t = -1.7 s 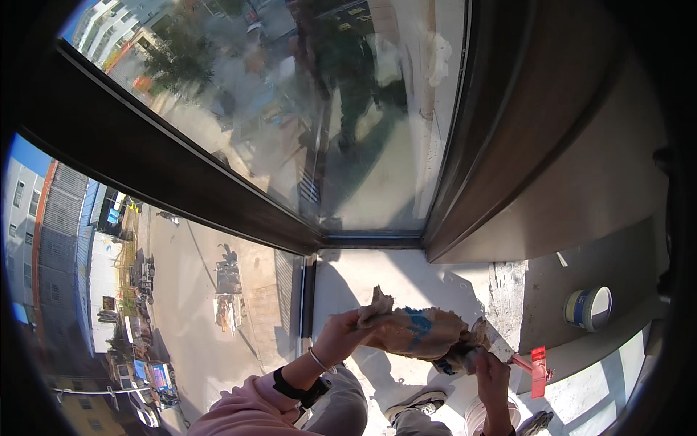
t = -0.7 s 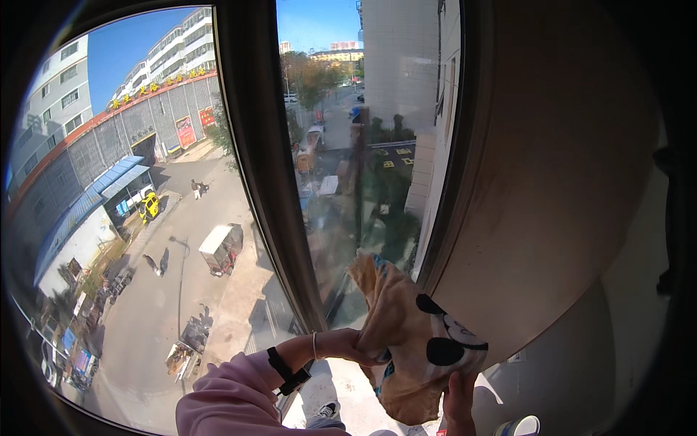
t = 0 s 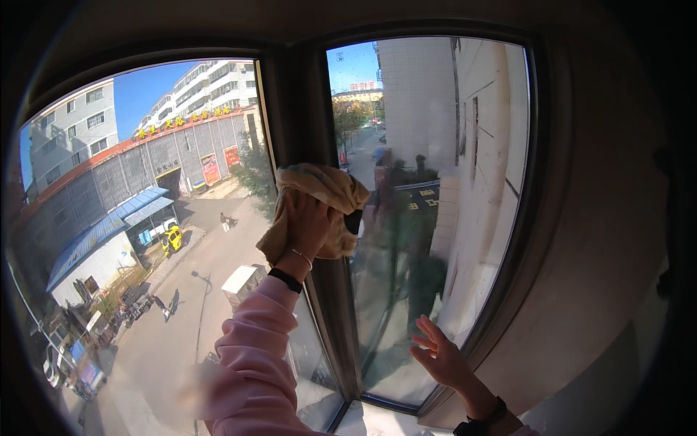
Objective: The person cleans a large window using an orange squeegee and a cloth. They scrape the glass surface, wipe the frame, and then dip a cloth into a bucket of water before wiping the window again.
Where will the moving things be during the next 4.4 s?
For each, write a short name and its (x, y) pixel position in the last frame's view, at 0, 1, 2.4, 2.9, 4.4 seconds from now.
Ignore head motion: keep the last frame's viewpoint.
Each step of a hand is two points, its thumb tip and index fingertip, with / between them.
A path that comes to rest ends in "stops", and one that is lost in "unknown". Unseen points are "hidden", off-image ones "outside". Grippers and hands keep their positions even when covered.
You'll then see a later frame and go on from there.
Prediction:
tan cloth with blue lettering: (318, 207) (321, 87) (351, 96) (481, 107) (475, 290)
left hand: (337, 204)/(324, 179) (362, 97)/(349, 80) (376, 84)/(374, 72) (502, 114)/(497, 100) (506, 257)/(504, 247)
right hand: (412, 348)/(422, 315) (504, 379)/(507, 370) (532, 430)/(533, 427) (531, 377)/(530, 373) (533, 421)/(533, 418)

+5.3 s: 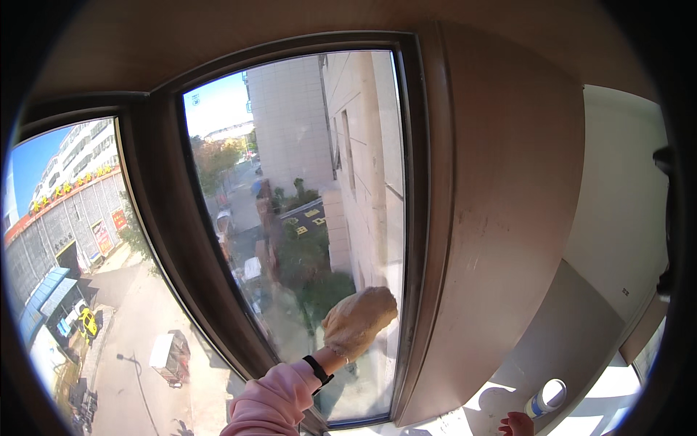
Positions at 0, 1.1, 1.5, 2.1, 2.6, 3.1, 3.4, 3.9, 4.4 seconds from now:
tan cloth with blue lettering: (360, 319) (261, 395) (186, 164) (392, 103) (238, 123) (385, 90) (400, 186) (398, 277) (405, 378)
left hand: (389, 306)/(385, 295) (273, 392)/(271, 382) (197, 162)/(188, 148) (401, 98)/(394, 80) (257, 94)/(247, 79) (384, 82)/(372, 60) (417, 172)/(405, 150) (409, 272)/(408, 254) (411, 372)/(403, 360)
right hand: (511, 416)/(507, 414) (489, 409)/(484, 409) (480, 405)/(477, 400) (505, 408)/(503, 404) (517, 427)/(516, 424) (510, 400)/(510, 395) (499, 404)/(497, 401) (508, 423)/(506, 420) outside

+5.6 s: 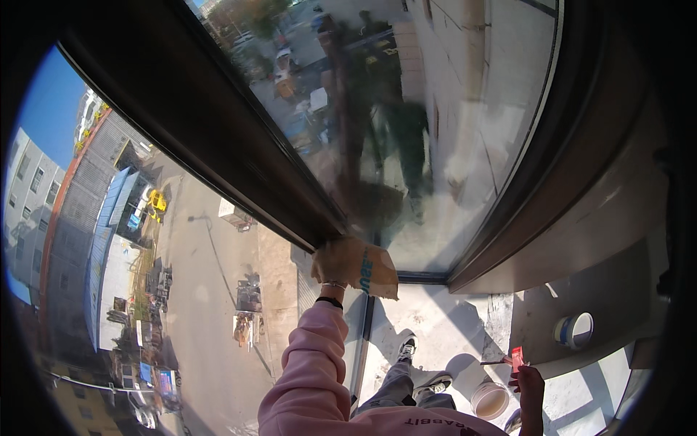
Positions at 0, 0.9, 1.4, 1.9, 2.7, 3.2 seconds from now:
tan cloth with blue lettering: (354, 266) (351, 271) (296, 203) (371, 279) (387, 247) (247, 56)
left hand: (338, 254)/(327, 252) (360, 264)/(346, 250) (301, 195)/(285, 182) (370, 274)/(366, 272) (405, 242)/(392, 237) (272, 6)/(235, 10)
right hand: (521, 373)/(519, 369) (520, 375)/(519, 371) (510, 368)/(507, 365) (512, 399)/(511, 398) (512, 396)/(512, 391) (523, 363)/(526, 354)

